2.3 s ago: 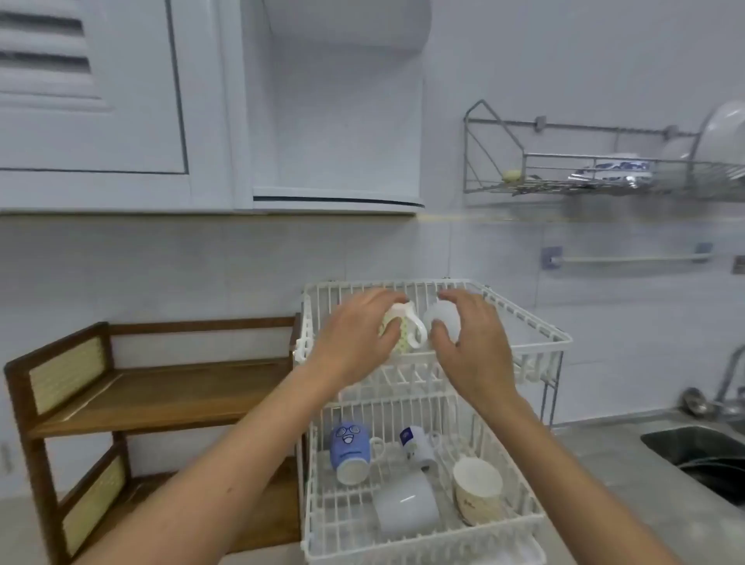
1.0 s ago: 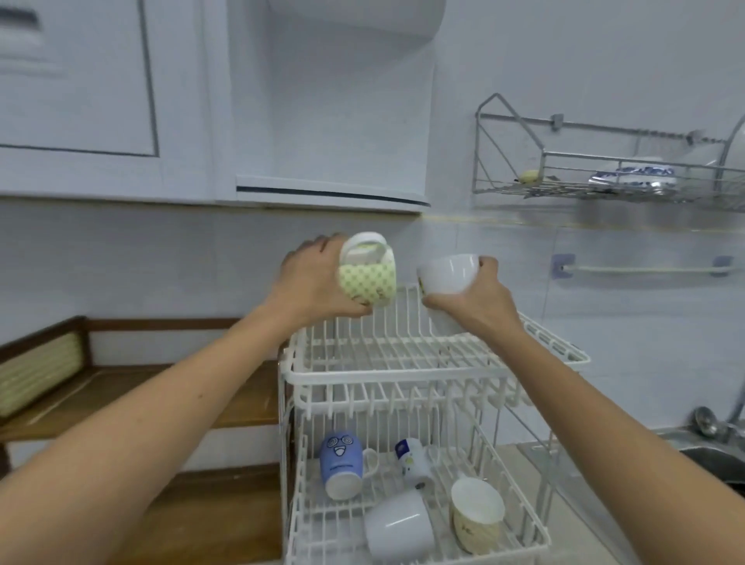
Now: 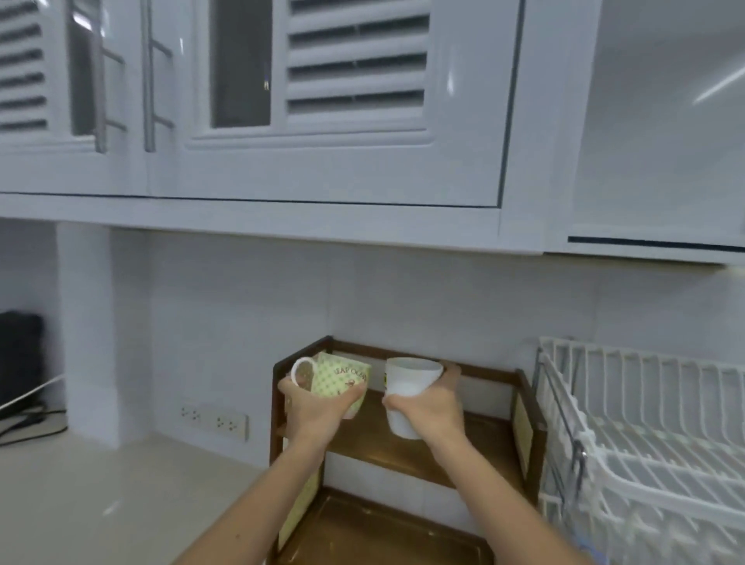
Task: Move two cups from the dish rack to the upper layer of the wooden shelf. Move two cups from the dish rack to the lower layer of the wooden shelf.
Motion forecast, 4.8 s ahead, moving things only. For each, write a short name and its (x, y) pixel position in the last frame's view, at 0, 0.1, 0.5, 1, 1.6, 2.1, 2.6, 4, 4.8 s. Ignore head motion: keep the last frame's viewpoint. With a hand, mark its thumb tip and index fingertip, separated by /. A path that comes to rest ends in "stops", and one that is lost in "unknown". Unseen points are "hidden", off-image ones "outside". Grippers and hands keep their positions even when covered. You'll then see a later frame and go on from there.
green patterned anchor mug: (339, 382) (342, 385) (357, 383) (348, 389) stops
white Jotun mug: outside outside outside outside outside outside outside outside (328, 521)
cream Eiffel Tower mug: outside outside outside outside outside outside outside outside (387, 549)
left hand: (366, 384)/(302, 376) (368, 387)/(303, 376) (376, 391)/(319, 372) (354, 408)/(327, 399) (357, 427)/(338, 403) outside outside outside (343, 536)/(306, 498)
right hand: (382, 400)/(433, 367) (380, 401)/(429, 367) (378, 404)/(423, 373) (379, 411)/(421, 375) (406, 441)/(440, 403) outside outside outside (361, 549)/(390, 505)

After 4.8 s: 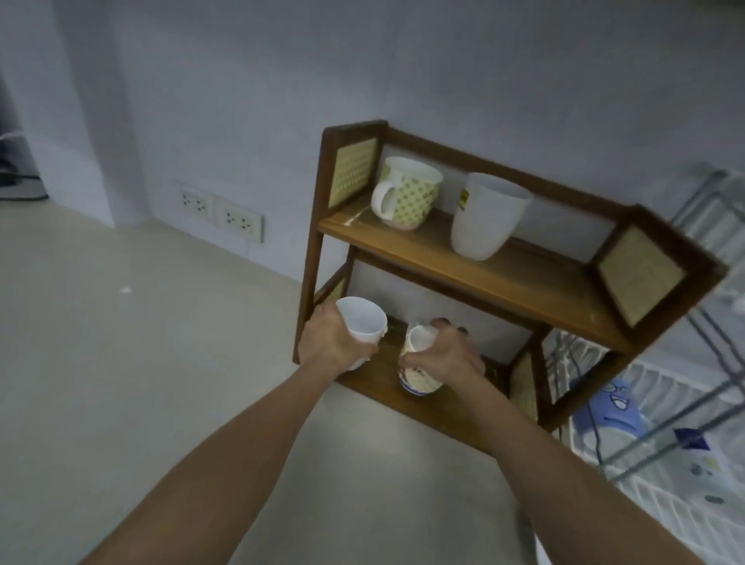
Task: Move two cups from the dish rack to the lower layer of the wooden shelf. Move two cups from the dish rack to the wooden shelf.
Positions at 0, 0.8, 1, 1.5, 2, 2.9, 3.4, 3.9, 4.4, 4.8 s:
cream Eiffel Tower mug: (420, 360) (408, 351) (412, 350) stops
blue cartoon mug: (608, 414) (608, 414) (608, 414) (608, 414) (608, 414) (613, 397) outside outside (457, 387) (447, 355)
slim white mug with blue and red logo: (702, 466) (702, 466) (702, 466) (702, 466) (702, 466) (693, 450) outside outside (599, 271) (568, 249)
left hand: (382, 344)/(340, 304) (375, 342)/(339, 296) (365, 344)/(342, 301) (438, 468)/(447, 428) outside/(736, 542) (639, 430)/(573, 379) outside outside/(612, 463) (487, 440)/(438, 335) (467, 406)/(436, 319)
right hand: (399, 357)/(429, 324) (393, 360)/(420, 322) (397, 368)/(429, 332) (503, 511)/(525, 448) outside (673, 464)/(716, 460) outside outside (557, 265)/(631, 243) (532, 247)/(604, 231)

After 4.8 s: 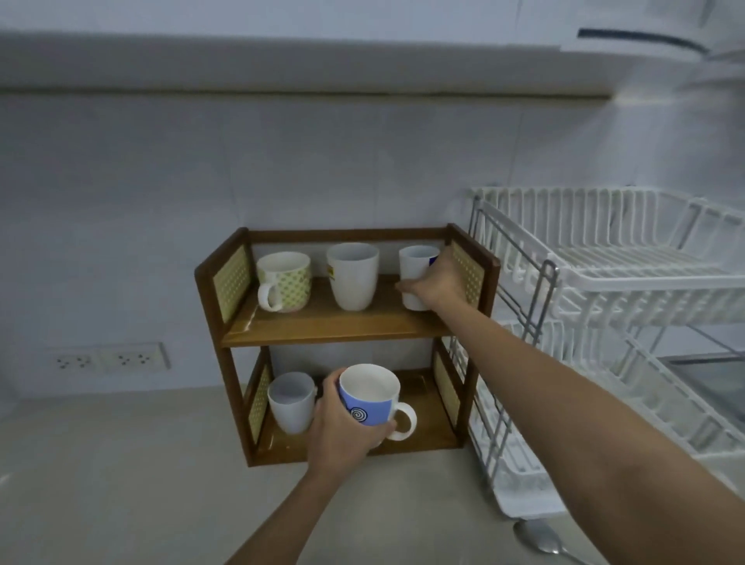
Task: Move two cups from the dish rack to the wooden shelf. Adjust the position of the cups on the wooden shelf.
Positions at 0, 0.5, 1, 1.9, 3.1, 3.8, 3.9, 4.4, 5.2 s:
white Jotun mug: (353, 275) (353, 275) (353, 275) (353, 275) (355, 278) (362, 278) (361, 279) (369, 278) (367, 278)
blue cartoon mug: (369, 396) (374, 397) (404, 397) (415, 384) stops
left hand: (399, 427)/(350, 371) (402, 423)/(357, 370) (428, 412)/(387, 370) (434, 401)/(394, 368) (311, 254)/(291, 237) (305, 275)/(291, 245) (305, 275)/(294, 241) (301, 274)/(287, 255) (388, 264)/(363, 250)
right hand: (395, 285)/(434, 253) (403, 295)/(431, 268) (430, 505)/(447, 470) (425, 520)/(445, 480) (330, 244)/(353, 239) (344, 266)/(351, 245) (347, 266)/(345, 238) (353, 274)/(348, 241) (427, 270)/(406, 253)

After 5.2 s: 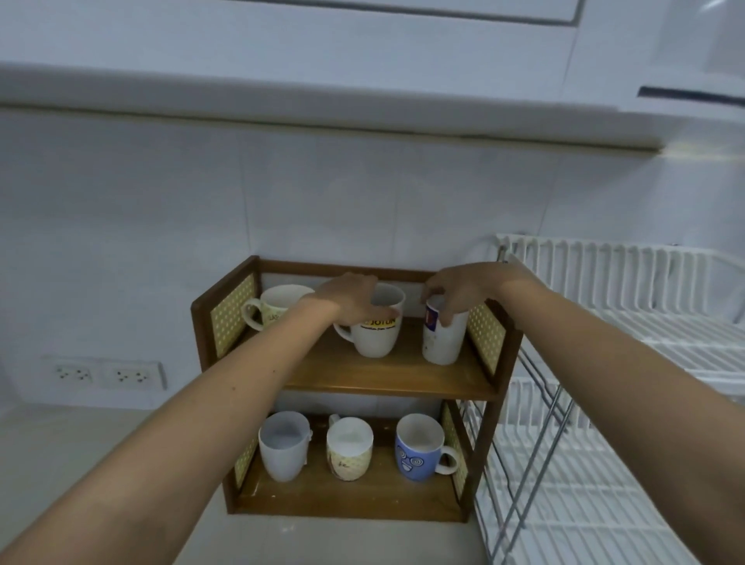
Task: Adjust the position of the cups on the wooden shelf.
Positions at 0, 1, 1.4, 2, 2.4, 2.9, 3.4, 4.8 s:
left hand: (399, 311)/(375, 292) (394, 313)/(378, 277) (346, 298)/(320, 273) (314, 313)/(293, 276) (316, 312)/(300, 273) (279, 469)/(312, 442) (300, 447)/(306, 409) (307, 434)/(281, 407)
right hand: (441, 323)/(420, 300) (440, 322)/(431, 286) (375, 302)/(384, 268) (354, 313)/(365, 267) (356, 314)/(370, 272) (350, 447)/(349, 443) (339, 465)/(341, 412) (358, 461)/(342, 416)

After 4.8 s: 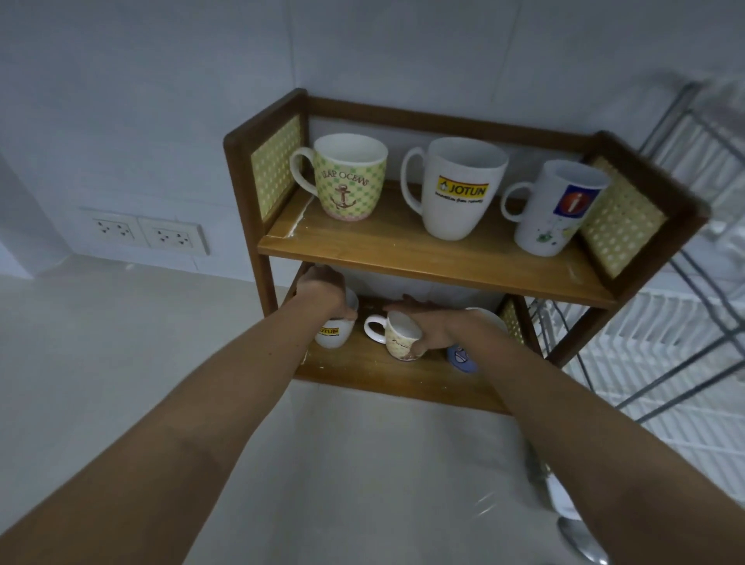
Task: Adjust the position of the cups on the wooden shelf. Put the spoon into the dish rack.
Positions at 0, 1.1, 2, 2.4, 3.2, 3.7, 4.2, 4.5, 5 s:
metal spoon: (605, 557) (605, 557) (605, 557) (605, 557) (605, 557) (605, 557) outside outside outside
left hand: (358, 314)/(329, 284) (410, 342)/(406, 304) (406, 343)/(405, 298) (353, 330)/(347, 278) (352, 330)/(346, 275) (462, 484)/(469, 457) outside outside outside
right hand: (412, 347)/(396, 300) (466, 345)/(478, 320) (457, 350)/(459, 316) (405, 345)/(411, 293) (407, 332)/(411, 285) (512, 502)/(500, 483) outside outside outside

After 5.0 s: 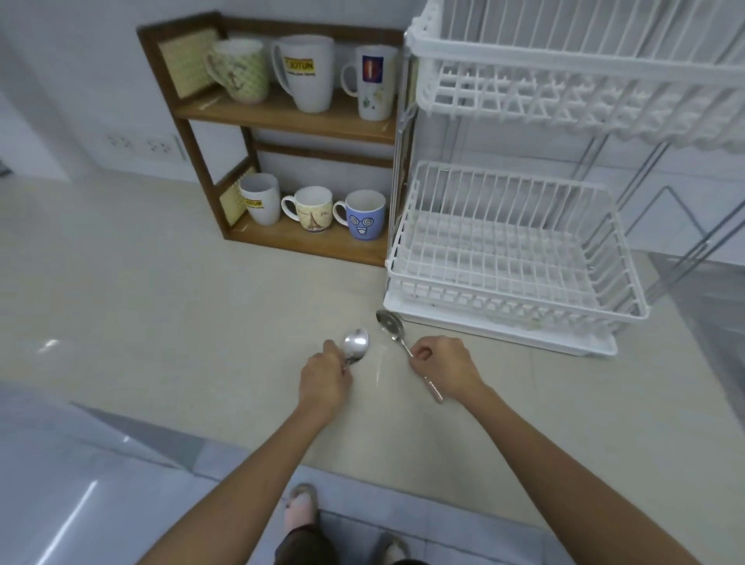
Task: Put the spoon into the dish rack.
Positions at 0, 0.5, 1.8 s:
metal spoon: (409, 353) (451, 261) (473, 260)
metal spoon: (343, 361) (413, 308) (449, 251)
left hand: (342, 367)/(335, 361) (423, 303)/(417, 309) (451, 257)/(445, 261)
right hand: (417, 361)/(413, 365) (451, 272)/(451, 267) (481, 259)/(475, 255)

